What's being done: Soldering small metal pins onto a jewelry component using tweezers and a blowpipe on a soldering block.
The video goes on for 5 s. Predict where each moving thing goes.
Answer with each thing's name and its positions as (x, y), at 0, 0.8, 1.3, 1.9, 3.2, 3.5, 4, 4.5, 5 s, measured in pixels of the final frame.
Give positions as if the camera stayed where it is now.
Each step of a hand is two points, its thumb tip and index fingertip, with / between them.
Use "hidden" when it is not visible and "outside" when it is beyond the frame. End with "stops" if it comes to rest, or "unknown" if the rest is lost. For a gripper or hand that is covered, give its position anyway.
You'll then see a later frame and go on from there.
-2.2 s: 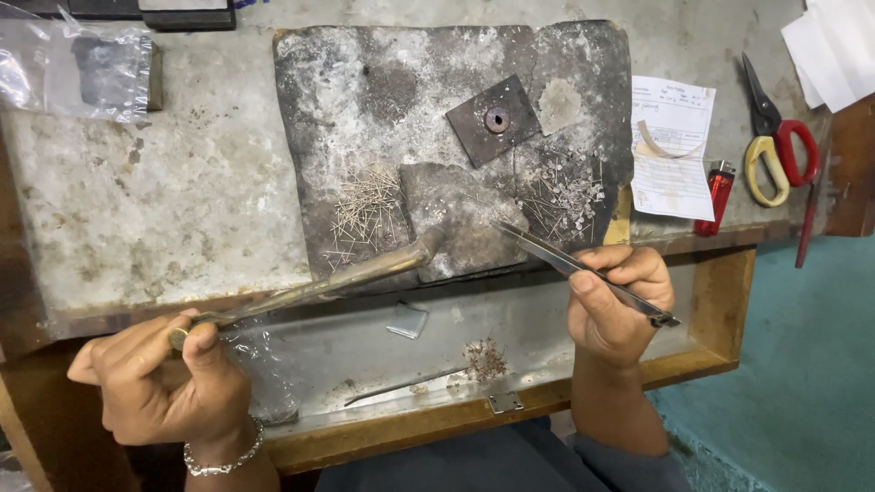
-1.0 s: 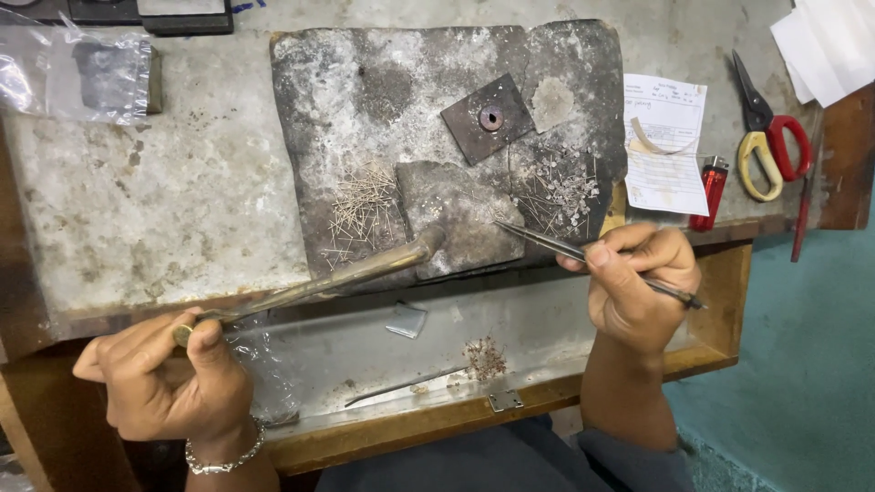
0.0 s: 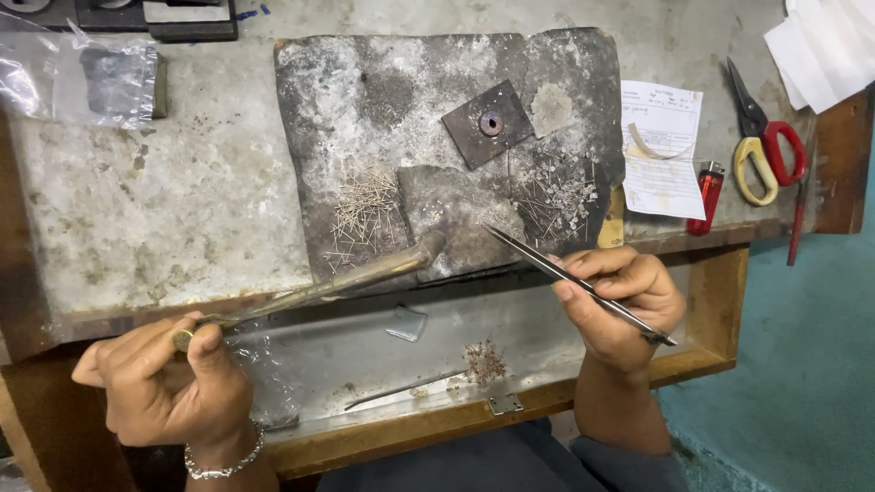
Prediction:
steel tweezers: (580, 284) (565, 296) (548, 322) (533, 299) (534, 277) stops
right hand: (559, 289)/(599, 293) (542, 296)/(582, 311) (530, 331)/(564, 340) (523, 302)/(561, 317) (532, 282)/(562, 285) stops

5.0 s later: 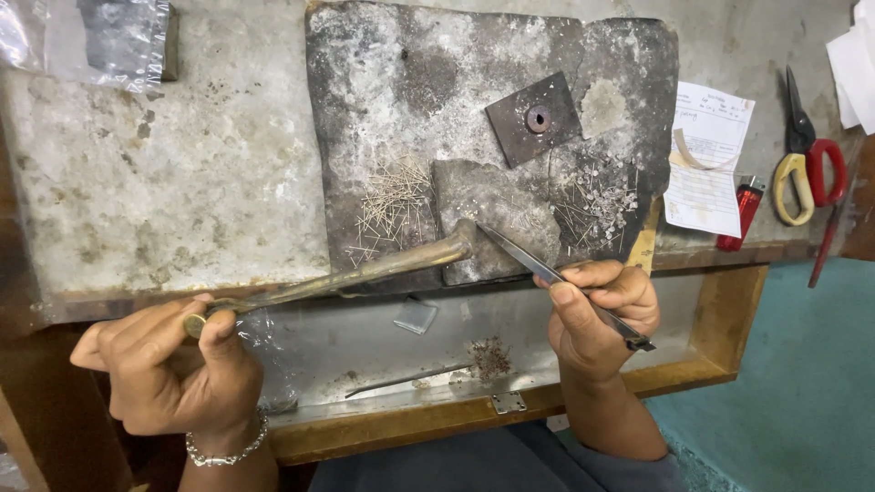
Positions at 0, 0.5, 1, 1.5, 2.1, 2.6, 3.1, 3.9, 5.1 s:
brass blowpipe torch: (332, 283) (335, 282) (309, 289) (316, 291) (317, 287) (322, 289) (323, 288) (321, 280) (327, 285)
steel tweezers: (565, 287) (566, 286) (601, 290) (605, 283) (613, 303) (612, 297) (622, 305) (577, 286) (564, 283)
left hand: (221, 310)/(195, 311) (224, 313)/(197, 310) (193, 320)/(175, 327) (199, 315)/(180, 330) (203, 313)/(183, 326) (207, 318)/(184, 328) (220, 320)/(194, 328) (204, 327)/(185, 327) (213, 316)/(188, 322)
right hand: (561, 291)/(594, 297) (562, 289)/(594, 296) (595, 291)/(630, 300) (597, 283)/(631, 292) (595, 311)/(637, 316) (595, 307)/(635, 313) (595, 306)/(637, 321) (565, 288)/(604, 298) (556, 287)/(593, 296)

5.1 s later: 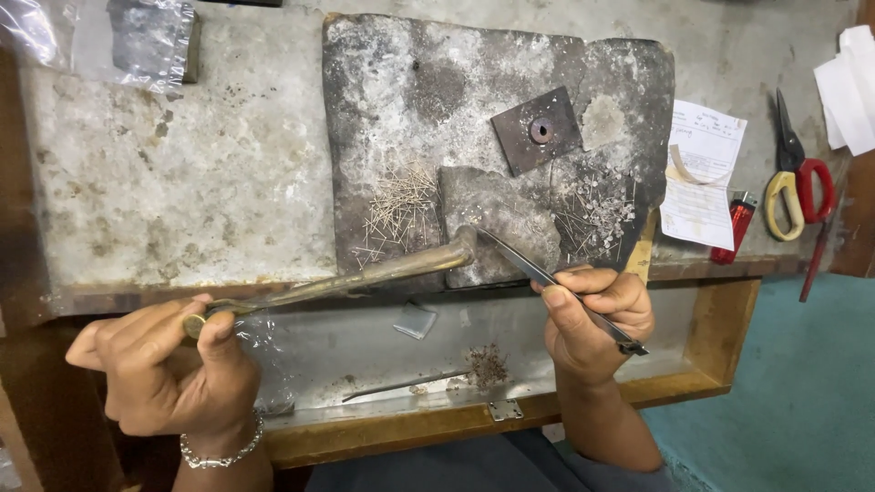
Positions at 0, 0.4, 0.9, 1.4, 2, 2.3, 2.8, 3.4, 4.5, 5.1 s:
steel tweezers: (561, 291) (560, 291) (560, 291) (560, 291) (608, 296) (599, 295) (592, 292) (557, 300) stops
left hand: (222, 311)/(196, 318) (216, 309)/(193, 316) (222, 311)/(192, 315) (219, 310)/(192, 311) (201, 311)/(183, 324) (202, 312)/(189, 325) stops
right hand: (553, 294)/(588, 304) (551, 296)/(587, 303) (550, 295)/(587, 303) (550, 297)/(587, 302) (604, 297)/(633, 305) (595, 295)/(629, 304) (582, 307)/(623, 308) (539, 312)/(575, 311) (545, 313)/(584, 310) (547, 309)/(583, 308)

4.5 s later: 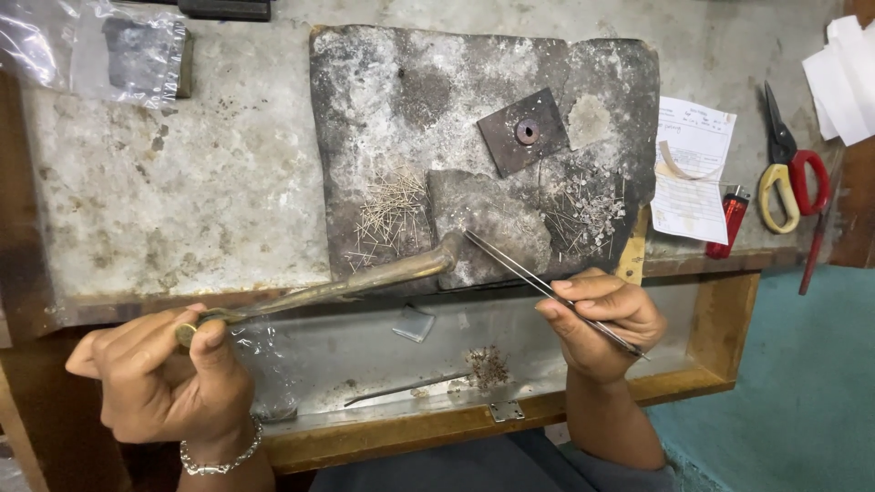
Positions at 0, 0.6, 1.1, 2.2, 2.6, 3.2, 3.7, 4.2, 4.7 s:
steel tweezers: (556, 295) (557, 294) (568, 308) (590, 317) (588, 315) (569, 302) (559, 293) stops
left hand: (210, 318)/(191, 326) (207, 318)/(183, 329) (205, 321)/(185, 330) (215, 320)/(192, 326) (215, 315)/(194, 322) (221, 311)/(200, 317) (223, 306)/(213, 318) (223, 309)/(202, 318) (221, 309)/(202, 321)
right hand: (540, 311)/(578, 307) (542, 306)/(577, 305) (555, 318)/(590, 321) (570, 316)/(606, 332) (568, 311)/(602, 329) (562, 307)/(595, 316) (553, 298)/(584, 305) stops

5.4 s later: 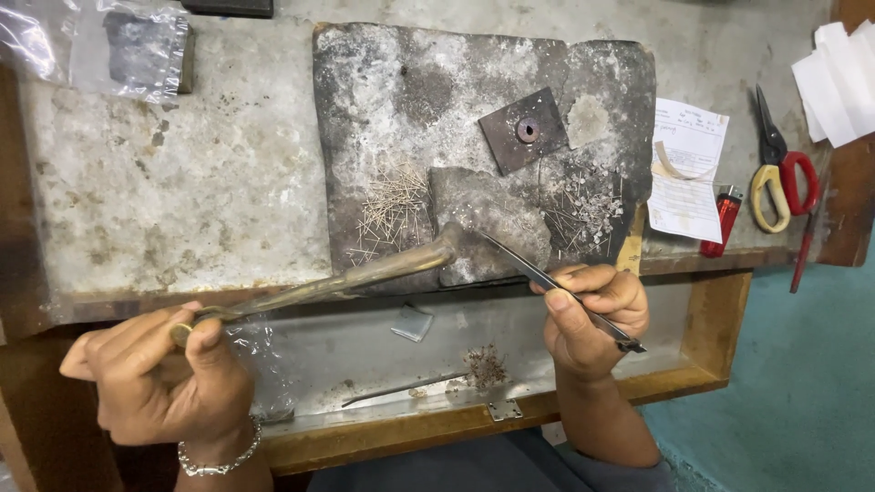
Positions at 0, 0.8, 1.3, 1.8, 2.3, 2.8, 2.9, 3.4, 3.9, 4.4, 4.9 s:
steel tweezers: (561, 290) (595, 290) (600, 309) (598, 311) (605, 324) (597, 321) (595, 320) (595, 321) (558, 329) (554, 288) (555, 287)
left hand: (204, 316)/(184, 325) (200, 321)/(183, 326) (205, 319)/(184, 325) (207, 314)/(186, 324) (206, 314)/(184, 324) (206, 317)/(185, 323) (209, 314)/(186, 322) (210, 312)/(188, 320) (222, 298)/(208, 311) (206, 311)/(185, 320) (211, 312)/(189, 322)
right hand: (555, 297)/(589, 305) (589, 292)/(621, 300) (586, 310)/(622, 323) (581, 308)/(619, 327) (584, 326)/(626, 335) (577, 324)/(616, 334) (575, 322)/(615, 333) (575, 322)/(613, 334) (543, 334)/(581, 348) (550, 294)/(583, 301) (548, 293)/(581, 295)

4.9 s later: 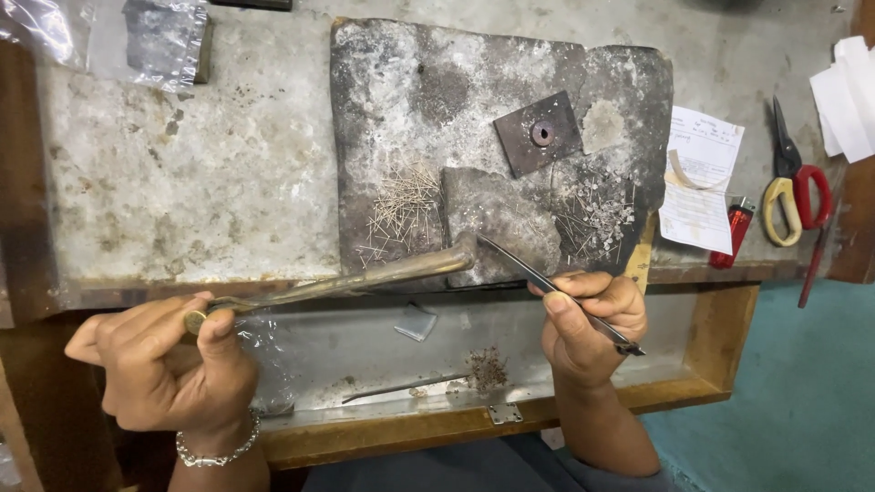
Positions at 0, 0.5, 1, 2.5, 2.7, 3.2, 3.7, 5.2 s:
steel tweezers: (561, 295) (560, 296) (560, 296) (599, 296) (601, 295) (599, 303) (602, 303) (581, 319)
left hand: (218, 307)/(194, 316) (217, 310)/(190, 317) (216, 308)/(193, 315) (206, 307)/(187, 318) (207, 306)/(188, 320) (207, 309)/(189, 318) (211, 304)/(192, 315) (236, 298)/(217, 306)
right hand: (554, 301)/(587, 304) (552, 300)/(587, 306) (553, 301)/(587, 306) (595, 296)/(626, 309) (594, 297)/(628, 307) (588, 309)/(628, 320) (588, 307)/(626, 316) (572, 326)/(608, 334)

